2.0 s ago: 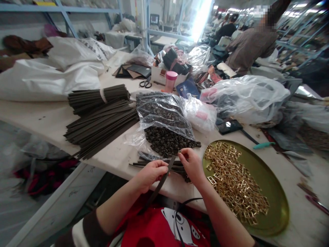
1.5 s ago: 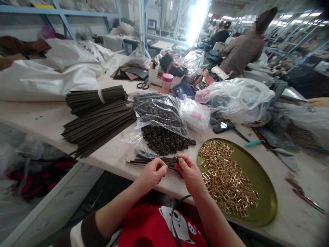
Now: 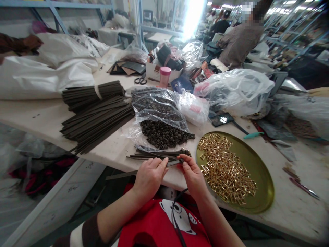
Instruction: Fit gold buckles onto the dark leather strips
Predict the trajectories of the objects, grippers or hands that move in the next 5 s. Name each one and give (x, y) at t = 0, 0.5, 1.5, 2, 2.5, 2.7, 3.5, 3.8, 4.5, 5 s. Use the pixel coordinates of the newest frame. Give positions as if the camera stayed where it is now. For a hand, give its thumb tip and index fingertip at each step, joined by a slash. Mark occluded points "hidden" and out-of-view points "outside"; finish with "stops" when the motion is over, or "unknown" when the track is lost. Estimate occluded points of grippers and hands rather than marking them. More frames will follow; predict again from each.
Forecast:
dark leather strip: (171, 163) (171, 166) (170, 172) (173, 171) (173, 175) (178, 169) (177, 164) (176, 167) (175, 162) (172, 161)
left hand: (166, 169)/(167, 159) (168, 171)/(169, 164) (168, 176)/(169, 177) (168, 175)/(167, 178) (171, 178)/(175, 174) (172, 174)/(174, 167) (175, 168)/(173, 175) (174, 171)/(172, 177) (174, 168)/(173, 176) (174, 168)/(172, 174)
right hand: (183, 162)/(181, 156) (185, 165)/(182, 160) (184, 167)/(180, 164) (189, 164)/(184, 163) (180, 168)/(181, 166) (176, 170)/(175, 173) (206, 154)/(207, 155) (202, 155)/(203, 156) (179, 170)/(180, 167) (176, 175)/(176, 175)

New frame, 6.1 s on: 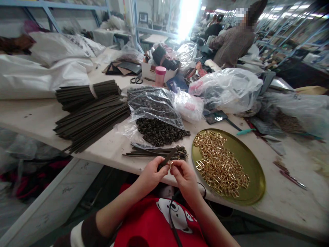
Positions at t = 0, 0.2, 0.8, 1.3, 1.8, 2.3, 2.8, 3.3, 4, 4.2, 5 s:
dark leather strip: (166, 161) (169, 164) (166, 161) (169, 158) (167, 174) (173, 166) (165, 170) (167, 168) (172, 166) stops
gold buckle: (171, 166) (172, 169) (171, 168) (177, 167) (177, 168) (168, 174) (179, 165) (176, 167) (167, 171) (167, 170) (167, 175)
left hand: (170, 166)/(168, 168) (171, 168)/(171, 170) (168, 165)/(168, 168) (166, 164)/(165, 172) (162, 174)/(160, 185) (167, 173)/(169, 176) (159, 175)/(160, 181) (164, 172)/(164, 176) (168, 171)/(168, 176) (167, 171)/(167, 174) (165, 169)/(166, 176)
right hand: (173, 167)/(170, 166) (174, 166)/(171, 167) (172, 169)/(170, 167) (181, 164)/(178, 160) (179, 166)/(178, 163) (173, 168)/(172, 168) (181, 164)/(180, 161) (179, 164)/(176, 161) (169, 171)/(167, 168) (169, 172)/(167, 167) (170, 171)/(170, 173)

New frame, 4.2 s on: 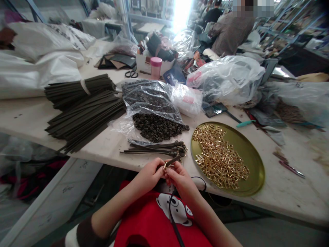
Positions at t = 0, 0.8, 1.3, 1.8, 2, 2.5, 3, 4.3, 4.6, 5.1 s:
gold buckle: (165, 167) (166, 171) (167, 170) (168, 170) (167, 171) (167, 171) (165, 174) (168, 173) stops
left hand: (165, 167)/(166, 171) (163, 166)/(164, 172) (166, 167)/(168, 172) (165, 168)/(165, 176) (166, 168)/(165, 177) (166, 170)/(164, 179) (164, 178)/(166, 183) (166, 174)/(165, 179) (166, 173)/(165, 179) (167, 173)/(168, 180)
right hand: (167, 169)/(166, 164) (168, 167)/(169, 170) (168, 167)/(167, 168) (169, 167)/(170, 167) (168, 168)/(169, 167) (169, 170)/(169, 172) (168, 169)/(169, 171) (170, 169)/(170, 175) stops

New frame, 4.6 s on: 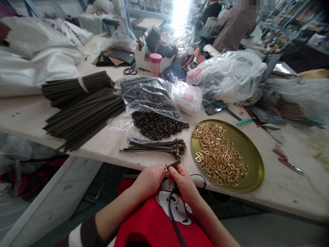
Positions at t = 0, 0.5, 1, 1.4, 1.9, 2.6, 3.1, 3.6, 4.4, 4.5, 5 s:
dark leather strip: (173, 165) (172, 164) (172, 165) (173, 164) (173, 169) (170, 176) (169, 176) (168, 177) (168, 174) (169, 173) (169, 171)
left hand: (165, 171)/(165, 177) (167, 171)/(167, 178) (170, 172)/(168, 180) (168, 172)/(166, 179) (168, 169)/(165, 177) (167, 176)/(163, 184) (165, 177)/(162, 184) (166, 179)/(166, 187) (166, 177)/(164, 184) (167, 176)/(164, 184) (167, 176)/(167, 181)
right hand: (169, 167)/(169, 171) (171, 166)/(169, 172) (174, 165)/(173, 172) (172, 166)/(172, 170) (172, 173)/(168, 170) (171, 181)/(167, 181) (170, 182)/(170, 182) (173, 176)/(173, 181) (171, 176)/(172, 178) (171, 176)/(171, 175) (171, 175)/(170, 174)

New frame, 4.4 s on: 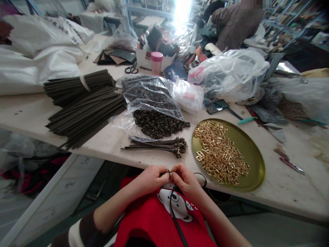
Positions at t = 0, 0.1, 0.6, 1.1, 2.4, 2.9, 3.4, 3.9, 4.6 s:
dark leather strip: (169, 172) (170, 171) (170, 169) (170, 169) (170, 168) (172, 168) (170, 166) (171, 166) (171, 162)
gold buckle: (170, 175) (170, 174) (168, 171) (168, 171) (171, 166) (175, 166) (174, 166) (173, 166) (170, 159)
left hand: (167, 175)/(165, 182) (168, 174)/(165, 182) (168, 174)/(168, 179) (167, 175)/(171, 178) (172, 171)/(171, 177) (172, 173)/(174, 177) (173, 169)/(170, 169) (171, 167)/(173, 166) (168, 159)/(169, 161)
right hand: (172, 173)/(173, 176) (172, 173)/(172, 173) (173, 173)/(171, 172) (171, 173)/(171, 172) (174, 172)/(172, 168) (178, 166)/(175, 167) (176, 166)/(175, 170) (177, 164)/(177, 167) (182, 129)/(182, 129)

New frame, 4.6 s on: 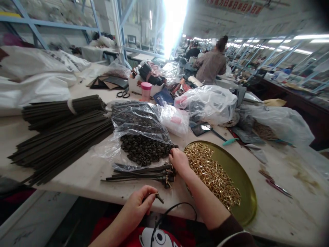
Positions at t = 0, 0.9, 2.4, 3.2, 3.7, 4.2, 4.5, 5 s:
dark leather strip: (159, 198) (149, 185) (153, 187) (153, 188) (154, 192) (153, 192) (153, 193) (154, 189)
left hand: (155, 195)/(156, 197) (144, 186)/(146, 186) (148, 188)/(149, 190) (148, 189)/(149, 191) (149, 194)/(150, 198) (148, 193)/(148, 198) (148, 193)/(148, 198) (148, 190)/(149, 194)
right hand: (171, 154)/(171, 155) (155, 192)/(156, 190) (161, 190)/(163, 188) (160, 190)/(161, 188) (161, 192)/(162, 195) (160, 192)/(162, 194) (160, 192)/(162, 195) (163, 187)/(162, 190)

